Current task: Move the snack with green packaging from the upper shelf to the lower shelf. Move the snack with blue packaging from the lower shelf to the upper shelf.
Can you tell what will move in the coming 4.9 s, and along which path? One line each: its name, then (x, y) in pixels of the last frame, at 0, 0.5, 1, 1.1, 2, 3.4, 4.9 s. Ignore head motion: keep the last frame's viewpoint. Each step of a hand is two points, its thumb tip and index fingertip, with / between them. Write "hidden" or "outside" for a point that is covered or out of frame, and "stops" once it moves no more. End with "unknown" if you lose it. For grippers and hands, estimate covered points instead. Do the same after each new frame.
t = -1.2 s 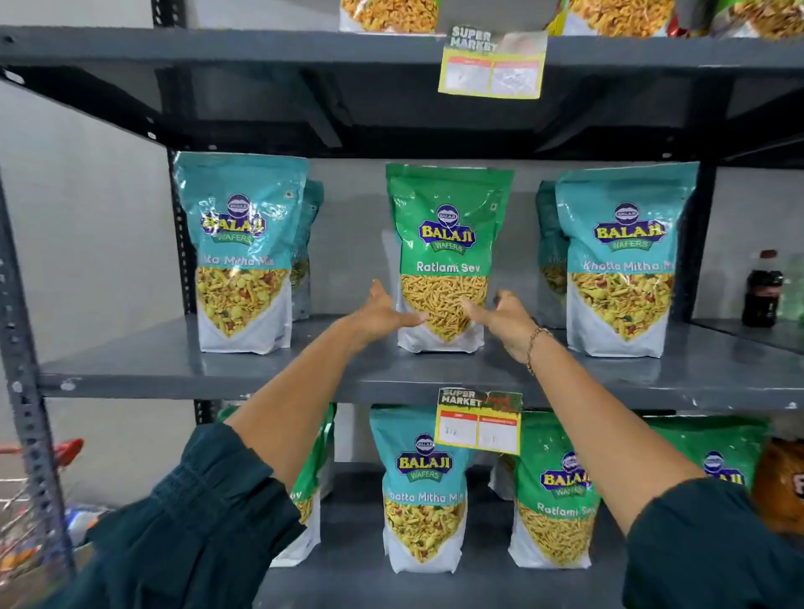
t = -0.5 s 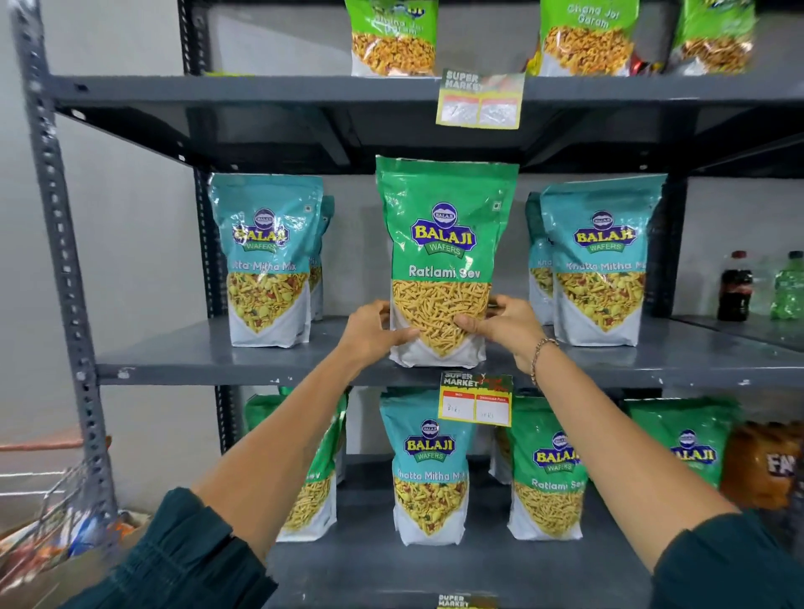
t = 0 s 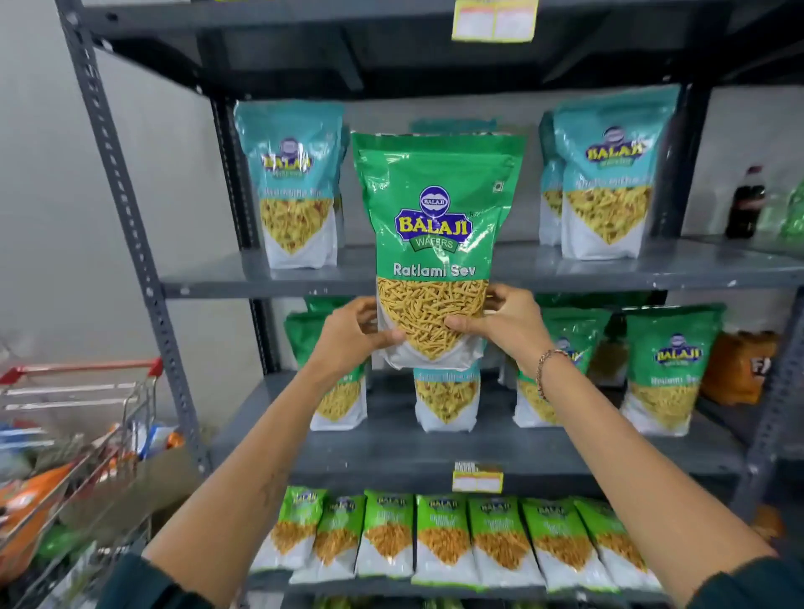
green Balaji Ratlami Sev pouch: (433, 251) (391, 392) (371, 380) stops
blue Balaji Khatta Mitha pouch: (446, 383) (446, 383) (446, 383) (446, 383) (446, 383) (492, 399) (455, 190)
left hand: (406, 340)/(389, 309) (373, 460)/(347, 429) (358, 437)/(341, 419) (356, 434)/(339, 418) (443, 418)/(421, 393) (474, 467)/(453, 423) (444, 241)/(436, 227)
right hand: (445, 325)/(462, 299) (400, 454)/(416, 425) (380, 430)/(397, 409) (379, 425)/(395, 406) (479, 417)/(485, 411) (507, 465)/(523, 447) (473, 232)/(476, 220)

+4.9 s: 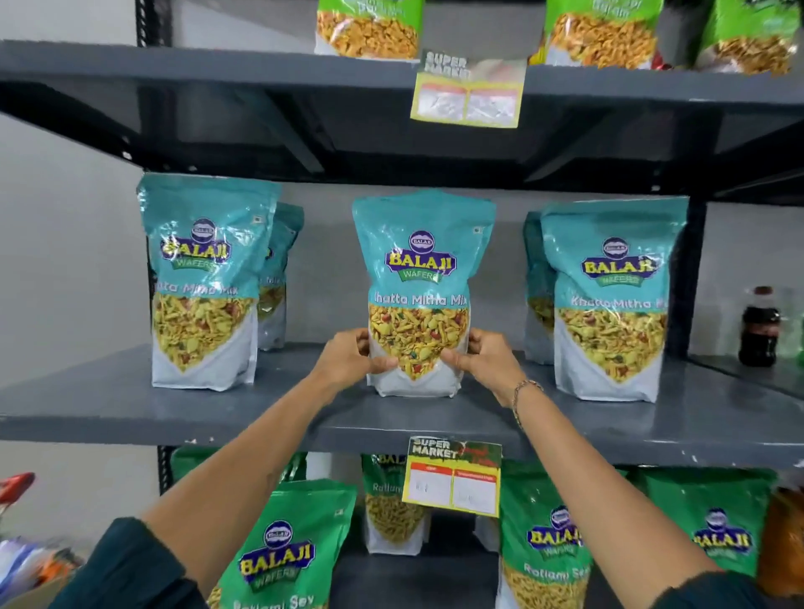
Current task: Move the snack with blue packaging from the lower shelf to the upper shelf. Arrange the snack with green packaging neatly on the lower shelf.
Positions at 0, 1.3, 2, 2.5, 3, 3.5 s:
green Balaji Ratlami Sev pouch: (276, 571) (276, 571) (286, 555) (387, 536) (403, 526) (402, 524)
blue Balaji Khatta Mitha pouch: (420, 295) (422, 377) stops
left hand: (399, 366)/(390, 345) (321, 474)/(327, 482) outside outside/(340, 602) outside/(361, 590) outside/(359, 582)
right hand: (439, 356)/(444, 339) (363, 502)/(358, 494) outside outside/(416, 604) outside/(434, 592) outside/(428, 588)

